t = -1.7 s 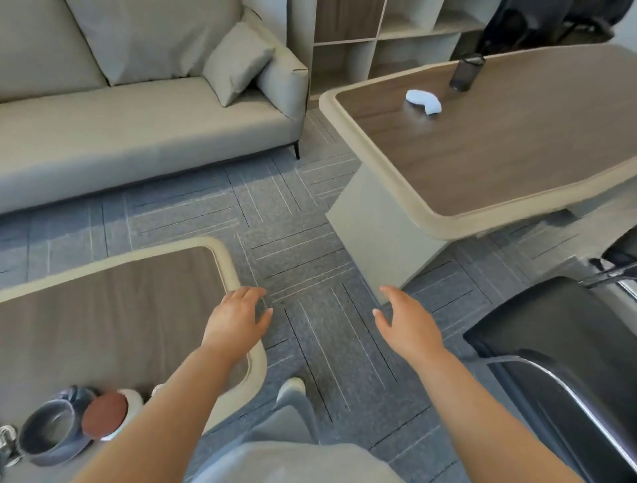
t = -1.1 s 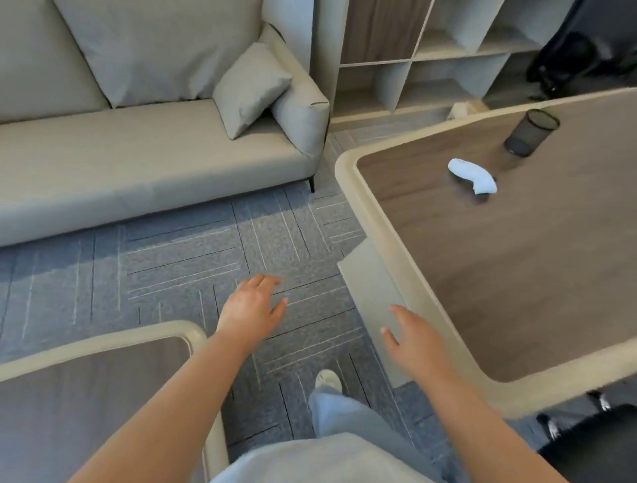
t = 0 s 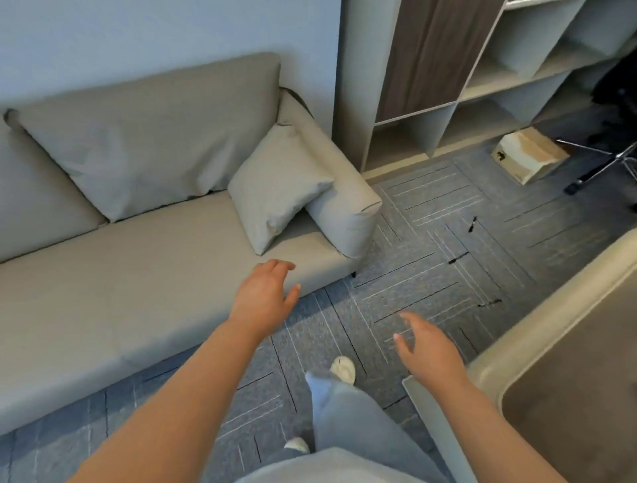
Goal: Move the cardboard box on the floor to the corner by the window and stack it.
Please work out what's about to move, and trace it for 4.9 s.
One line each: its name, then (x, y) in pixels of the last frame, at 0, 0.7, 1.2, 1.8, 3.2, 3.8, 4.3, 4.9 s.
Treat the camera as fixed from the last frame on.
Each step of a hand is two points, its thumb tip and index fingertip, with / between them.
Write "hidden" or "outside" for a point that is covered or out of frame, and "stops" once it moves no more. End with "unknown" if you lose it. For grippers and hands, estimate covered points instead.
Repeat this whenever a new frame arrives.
taped cardboard box: (530, 155) (530, 155) (530, 155) (530, 155) (530, 155) (530, 155) (533, 153) (543, 139)
left hand: (298, 280)/(291, 260) (363, 177)/(359, 169) (472, 116)/(473, 112) (529, 100)/(524, 98) (595, 42)/(590, 43) (548, 108)/(545, 107) (523, 136)/(516, 128) (535, 117)/(522, 117)
right hand: (396, 331)/(401, 309) (451, 182)/(458, 175) (519, 174)/(527, 175) (602, 122)/(609, 123) outside (577, 120)/(579, 123) (548, 151)/(566, 159) (564, 133)/(577, 142)

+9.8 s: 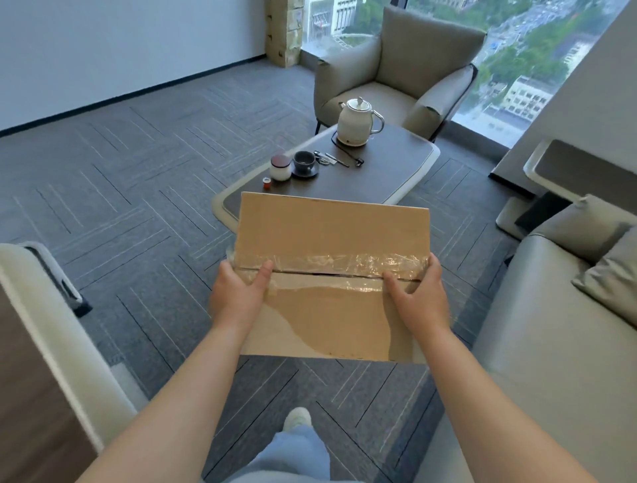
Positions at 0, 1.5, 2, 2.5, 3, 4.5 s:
taped cardboard box: (331, 275) (92, 110) (79, 73) (83, 37) (81, 12) outside
left hand: (269, 258)/(241, 265) (24, 105)/outside (18, 64)/outside (32, 28)/(12, 41) (40, 2)/(29, 12) outside
right hand: (385, 271)/(428, 250) (132, 94)/(160, 77) (112, 62)/(139, 51) (111, 29)/(136, 24) (106, 8)/(132, 3) outside

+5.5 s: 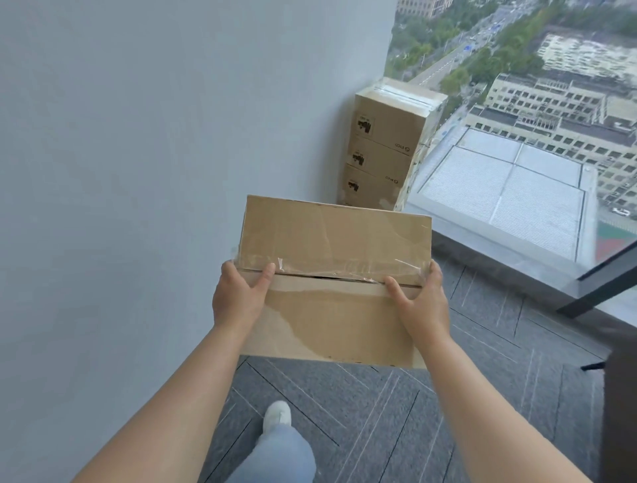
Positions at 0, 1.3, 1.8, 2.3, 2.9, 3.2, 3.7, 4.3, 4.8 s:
taped cardboard box: (333, 279) (405, 26) (415, 29) (413, 34) (412, 25) (412, 23) (415, 19) (417, 29) (423, 35)
left hand: (270, 261)/(240, 263) (373, 31)/(357, 39) (389, 34)/(374, 43) (390, 39)/(376, 45) (374, 43)/(365, 47) (377, 44)/(367, 46) (382, 40)/(372, 42) (385, 47)/(374, 49) (395, 54)/(387, 47)
right hand: (386, 275)/(431, 255) (436, 44)/(464, 43) (443, 48)/(468, 51) (445, 53)/(469, 54) (444, 58)/(454, 65) (444, 59)/(447, 67) (448, 56)/(450, 63) (449, 63)/(453, 71) (450, 72)/(466, 72)

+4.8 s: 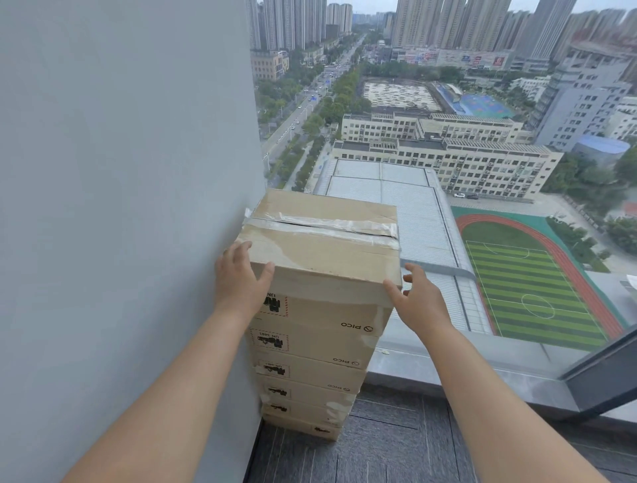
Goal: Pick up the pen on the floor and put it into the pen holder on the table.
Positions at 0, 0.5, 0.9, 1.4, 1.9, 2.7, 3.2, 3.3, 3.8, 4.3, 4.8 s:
left hand: (268, 261)/(247, 242) (407, 308)/(402, 301) (501, 372)/(508, 360) outside unknown
right hand: (387, 278)/(407, 261) (457, 325)/(465, 307) (588, 463)/(618, 460) outside unknown

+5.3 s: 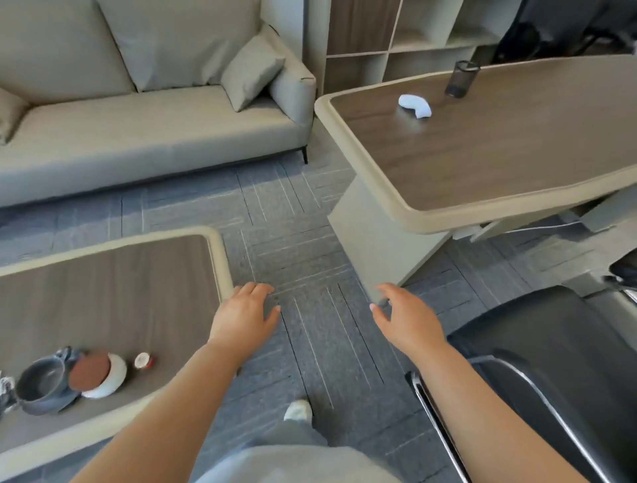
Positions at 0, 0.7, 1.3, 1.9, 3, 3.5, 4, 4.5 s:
left hand: (277, 301)/(270, 283) (275, 144)/(266, 138) (201, 85)/(194, 82) (241, 39)/(238, 37) (340, 15)/(343, 15) (377, 26)/(379, 28) (418, 38)/(421, 41) (410, 98)/(413, 101)
right hand: (373, 300)/(377, 280) (343, 142)/(342, 137) (260, 79)/(262, 76) (285, 59)/(289, 61) (351, 44)/(358, 49) (403, 38)/(409, 43) (426, 52)/(431, 58) (417, 106)/(421, 112)

